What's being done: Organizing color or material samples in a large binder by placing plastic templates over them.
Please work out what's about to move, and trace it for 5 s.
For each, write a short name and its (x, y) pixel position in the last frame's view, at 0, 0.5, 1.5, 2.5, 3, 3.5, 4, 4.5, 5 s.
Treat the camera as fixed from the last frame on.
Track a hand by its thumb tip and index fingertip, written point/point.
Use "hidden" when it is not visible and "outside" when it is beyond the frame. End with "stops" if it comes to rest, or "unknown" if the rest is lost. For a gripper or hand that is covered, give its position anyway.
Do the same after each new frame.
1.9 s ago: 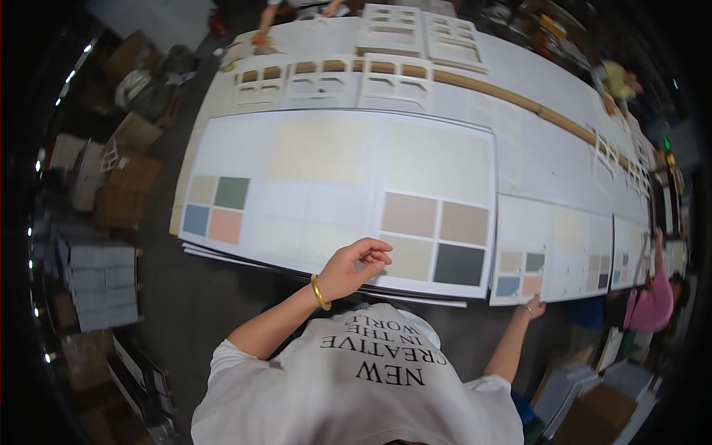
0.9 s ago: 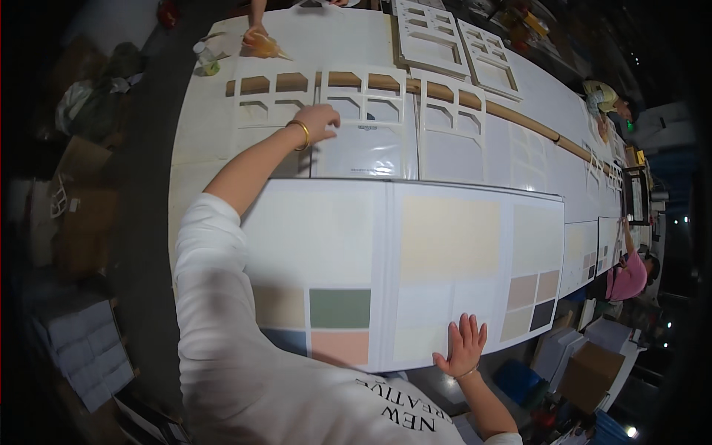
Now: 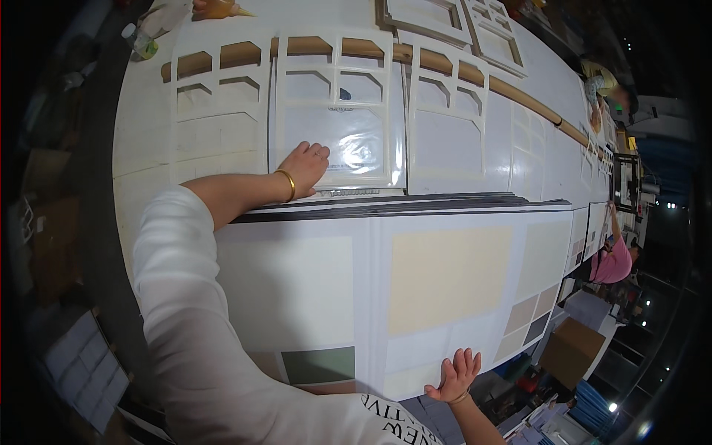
white cut-out template frame: (334, 106) (334, 98) (534, 389) (421, 366) (379, 351) (321, 358) (309, 326) (311, 318) (310, 317)
left hand: (309, 190)/(317, 167) (318, 176)/(321, 155) unknown
right hand: (426, 385)/(444, 357) (425, 382)/(444, 353) (549, 359)/(559, 383) outside (380, 396)/(376, 407) (335, 415)/(326, 423) (334, 399)/(319, 401) stops

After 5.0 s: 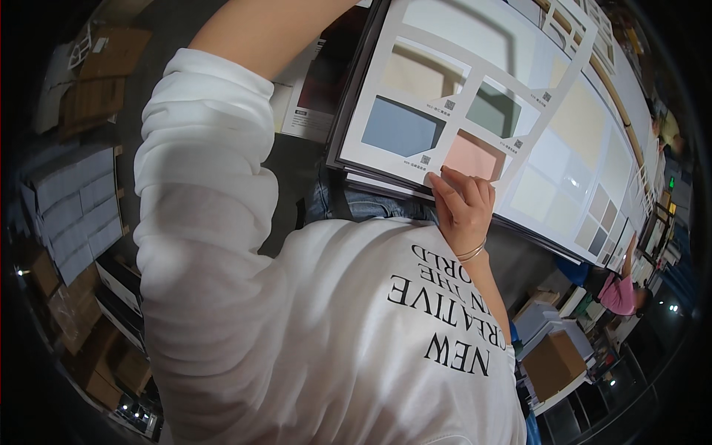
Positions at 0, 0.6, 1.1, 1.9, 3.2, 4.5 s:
white cut-out template frame: (479, 66) (477, 68) (479, 66) (477, 67) (465, 69) (471, 70)

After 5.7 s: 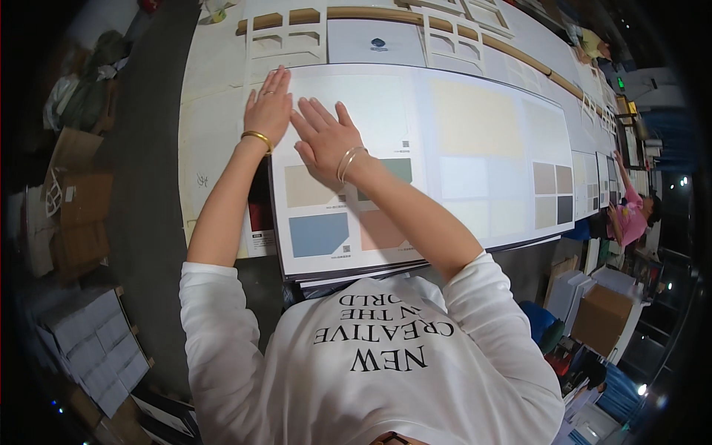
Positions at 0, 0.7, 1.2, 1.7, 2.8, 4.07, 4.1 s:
left hand: (291, 97)/(285, 72) (288, 94)/(285, 68) (286, 90)/(283, 65) (293, 166)/(289, 131) (286, 193)/(287, 158) (307, 249)/(299, 213) (308, 248)/(299, 212)
right hand: (302, 145)/(301, 111) (326, 111)/(333, 78) (406, 122)/(419, 93) unknown

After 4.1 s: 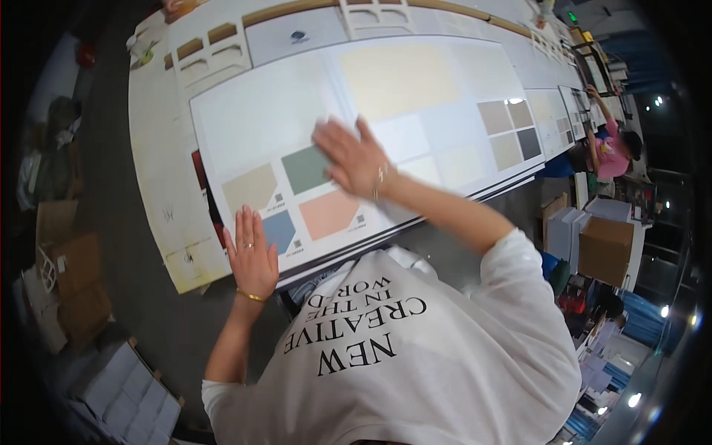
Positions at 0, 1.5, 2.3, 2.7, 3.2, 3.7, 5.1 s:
white cut-out template frame: hidden (465, 50) (467, 51) (473, 50) (522, 47) (555, 57) (455, 57)
left hand: (272, 245)/(255, 212) (472, 194)/(468, 169) (471, 191)/(470, 167) (472, 187)/(473, 162) (482, 164)/(490, 142) unknown
right hand: (330, 169)/(319, 132) (481, 89)/(479, 79) (483, 93)/(483, 87) (490, 89)/(487, 82) (575, 25)/(568, 24) unknown

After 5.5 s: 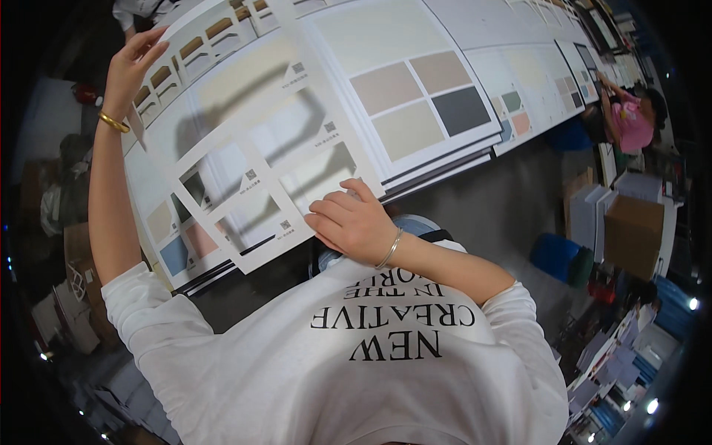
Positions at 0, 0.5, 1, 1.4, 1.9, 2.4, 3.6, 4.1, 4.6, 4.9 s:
white cut-out template frame: (237, 130) (244, 119) (244, 123) (248, 117) (251, 117) (252, 117) (253, 116) (267, 112) stops
left hand: (164, 46)/(165, 33) (185, 44)/(186, 30) (181, 49)/(178, 34) (193, 41)/(191, 29) (197, 44)/(197, 31) (200, 45)/(198, 33) (200, 45)/(198, 33) (221, 37)/(219, 27) (224, 39)/(220, 30) (226, 40)/(222, 30)
right hand: (320, 227)/(314, 219) (323, 216)/(312, 204) (326, 214)/(313, 203) (323, 213)/(310, 201) (324, 213)/(312, 201) (323, 213)/(316, 205) (324, 213)/(312, 201) (335, 210)/(320, 196) stops

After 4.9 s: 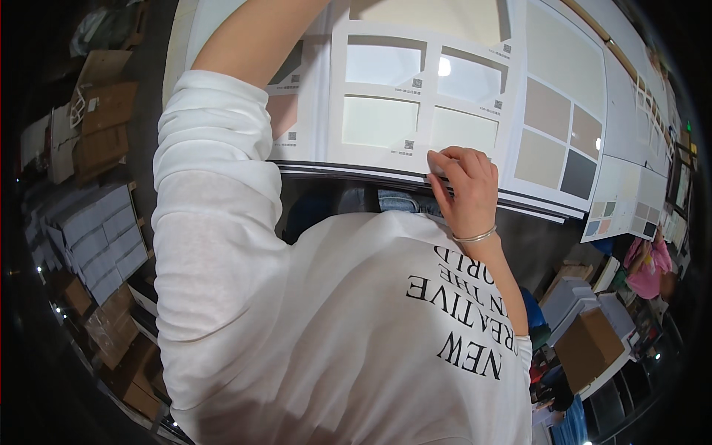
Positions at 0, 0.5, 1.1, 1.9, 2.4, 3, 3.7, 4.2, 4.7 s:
white cut-out template frame: (434, 37) (435, 38) (433, 41) (435, 41) (433, 40) (423, 48) stops
right hand: (437, 177)/(435, 158) (435, 178)/(434, 156) (460, 183)/(463, 178) (435, 176)/(432, 170) (422, 145)/(432, 112) (416, 95)/(430, 58) outside outside (473, 90)/(485, 51)

